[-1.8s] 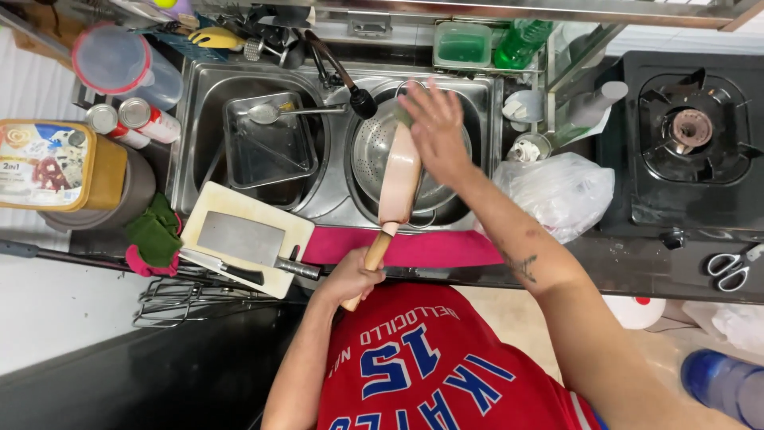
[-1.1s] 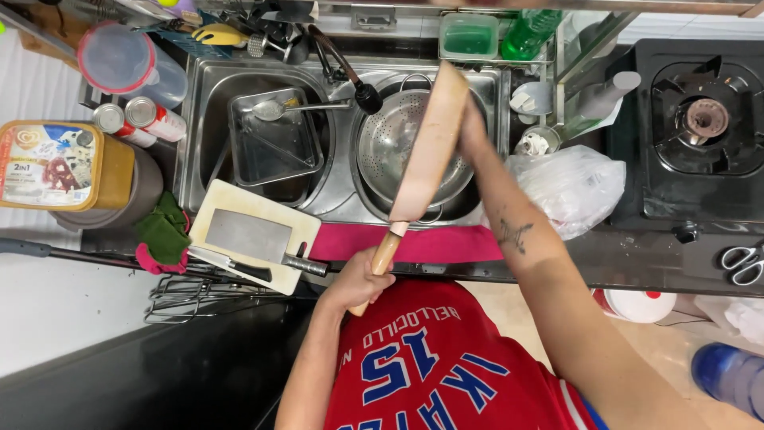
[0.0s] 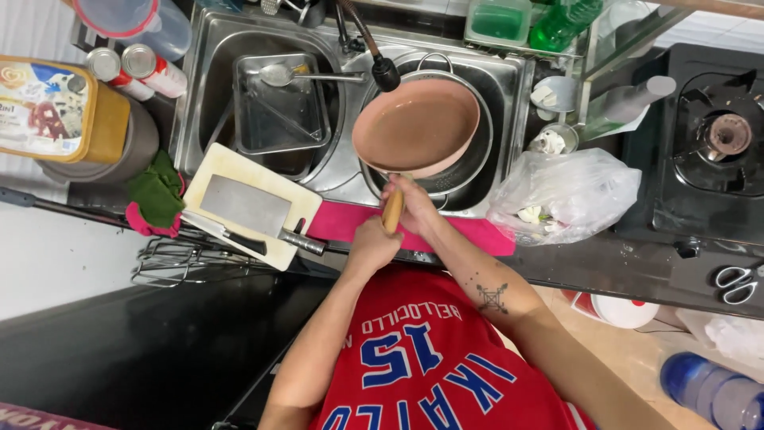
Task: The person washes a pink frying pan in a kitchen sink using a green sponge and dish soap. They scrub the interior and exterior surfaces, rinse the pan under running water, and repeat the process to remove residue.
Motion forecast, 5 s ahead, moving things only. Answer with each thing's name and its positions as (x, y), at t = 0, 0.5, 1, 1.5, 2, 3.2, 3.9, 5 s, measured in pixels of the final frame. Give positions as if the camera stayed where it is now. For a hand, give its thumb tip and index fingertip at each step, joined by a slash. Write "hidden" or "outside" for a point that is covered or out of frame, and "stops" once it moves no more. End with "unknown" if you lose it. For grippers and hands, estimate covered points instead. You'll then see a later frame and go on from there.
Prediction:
pink frying pan with wooden handle: (415, 125) (407, 122) (385, 145) (382, 139) (383, 139) (383, 148) (384, 152) (414, 148)
green sponge: hidden (462, 154) (486, 20) (497, 24) stops
faucet lever: (357, 62) (357, 62) (357, 62) (353, 51) (341, 52) (341, 52) (341, 52) hidden
left hand: (400, 238)/(390, 234) (375, 242)/(366, 238) (352, 264)/(349, 256) (356, 259)/(353, 252) (357, 257)/(353, 251) (343, 264)/(339, 257) (336, 260)/(333, 255) (376, 243)/(368, 240)
right hand: (387, 176)/(392, 183) (441, 149)/(449, 168) (437, 33)/(434, 22) (361, 50)/(356, 46) (355, 62)/(363, 55) (363, 202)/(353, 190) (353, 148)/(356, 143) (375, 119)/(378, 115)

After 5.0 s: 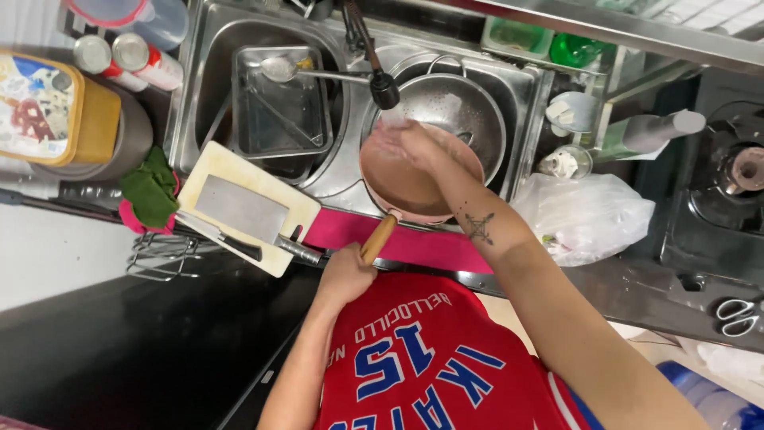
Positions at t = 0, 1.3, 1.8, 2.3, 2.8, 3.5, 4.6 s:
pink frying pan with wooden handle: (421, 173) (417, 151) (412, 149) (413, 152) (412, 153) (417, 145) (426, 139)
left hand: (376, 272)/(367, 265) (368, 227)/(372, 226) (334, 185)/(353, 192) (313, 163)/(361, 180) (297, 156)/(349, 168) (334, 165)/(344, 167) (372, 217)/(354, 218)
right hand: (383, 132)/(386, 125) (401, 104)/(391, 103) (378, 149)/(367, 154) (398, 110)/(380, 114) (400, 106)/(384, 110) (396, 162)/(386, 136) (474, 130)/(473, 134)

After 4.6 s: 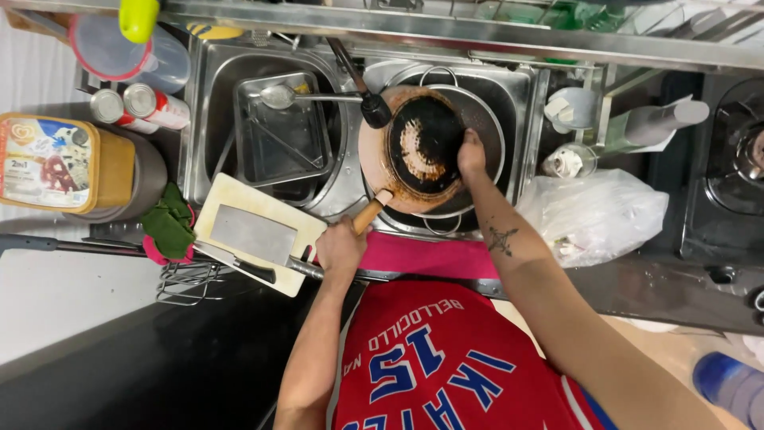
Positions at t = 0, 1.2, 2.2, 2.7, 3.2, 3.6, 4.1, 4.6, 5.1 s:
pink frying pan with wooden handle: (415, 148) (429, 162) (441, 139) (440, 147) (426, 158) (417, 162) (424, 159) (411, 162) (408, 164)
left hand: (368, 230)/(352, 233) (389, 244)/(370, 245) (412, 247)/(400, 241) (420, 244)/(410, 245) (402, 267)/(393, 262) (394, 275)/(386, 267) (394, 274)/(387, 266) (386, 279)/(380, 268) (385, 280)/(379, 270)
right hand: (468, 132)/(468, 136) (410, 117)/(406, 122) (417, 148)/(421, 163) (424, 193)/(420, 207) (425, 147)/(442, 122) (386, 147)/(400, 126) (362, 170)/(368, 170) (422, 152)/(423, 136) (410, 161)/(414, 146)

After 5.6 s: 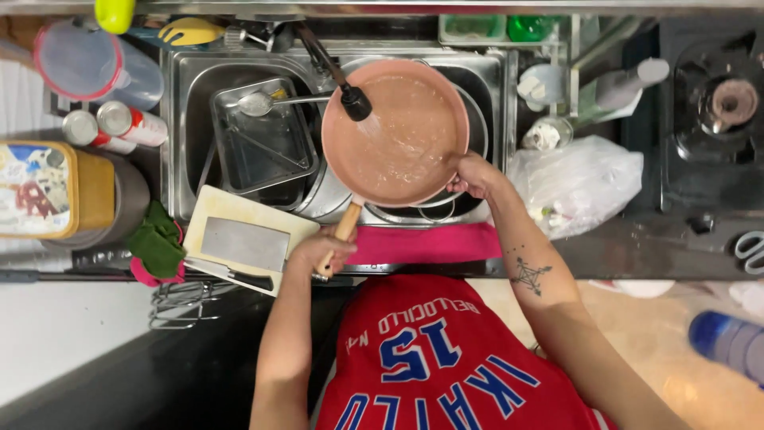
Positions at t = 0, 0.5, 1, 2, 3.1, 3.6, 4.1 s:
pink frying pan with wooden handle: (395, 133) (463, 103) (491, 93) (488, 97) (410, 148) (385, 147) (386, 139)
left hand: (357, 250)/(352, 242) (383, 178)/(375, 168) (418, 133)/(418, 125) (393, 158)/(378, 152) (322, 214)/(318, 213) (307, 231)/(306, 231) (312, 229)/(312, 229)
right hand: (444, 163)/(442, 166) (489, 168)/(491, 157) (514, 165)/(515, 155) (511, 170)/(513, 158) (418, 161)/(439, 131) (370, 148)/(380, 129) (337, 176)/(335, 164)

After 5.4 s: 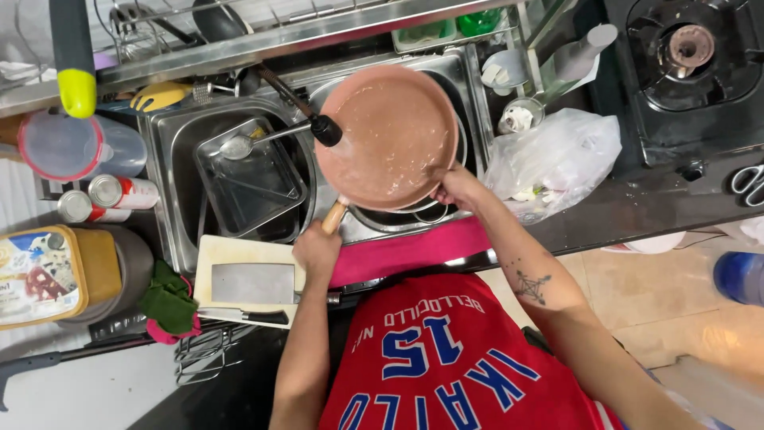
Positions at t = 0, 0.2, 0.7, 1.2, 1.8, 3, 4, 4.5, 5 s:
pink frying pan with wooden handle: (387, 137) (407, 124) (444, 98) (447, 83) (462, 110) (385, 157) (383, 164) (379, 158) (410, 149)
left hand: (333, 229)/(324, 234) (350, 206)/(337, 211) (388, 157)/(384, 141) (374, 167)/(358, 164) (367, 185)/(342, 187) (347, 230)/(327, 240) stops
right hand: (431, 176)/(431, 172) (445, 174)/(449, 165) (476, 161)/(484, 148) (497, 156)/(503, 137) (495, 171)/(498, 156) (391, 152)/(410, 125) (407, 153)/(404, 141) (358, 205)/(353, 199) (450, 183)/(449, 177)

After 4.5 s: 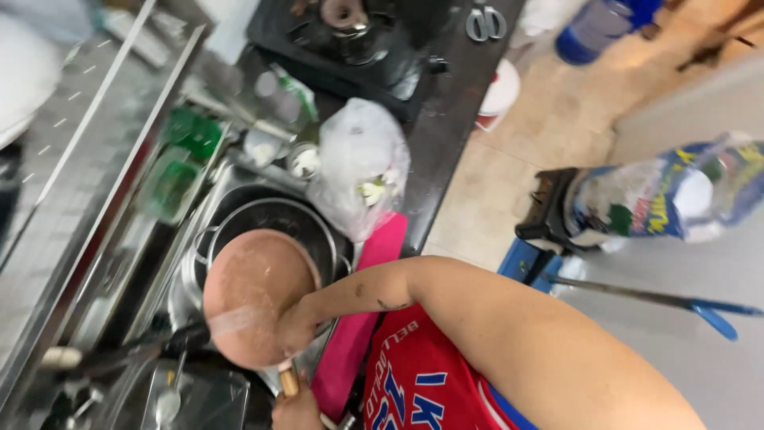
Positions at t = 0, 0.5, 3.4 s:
pink frying pan with wooden handle: (263, 297) (253, 294) (310, 309)
right hand: (284, 349)/(278, 347) (308, 274)/(307, 268) (363, 320)/(363, 323)

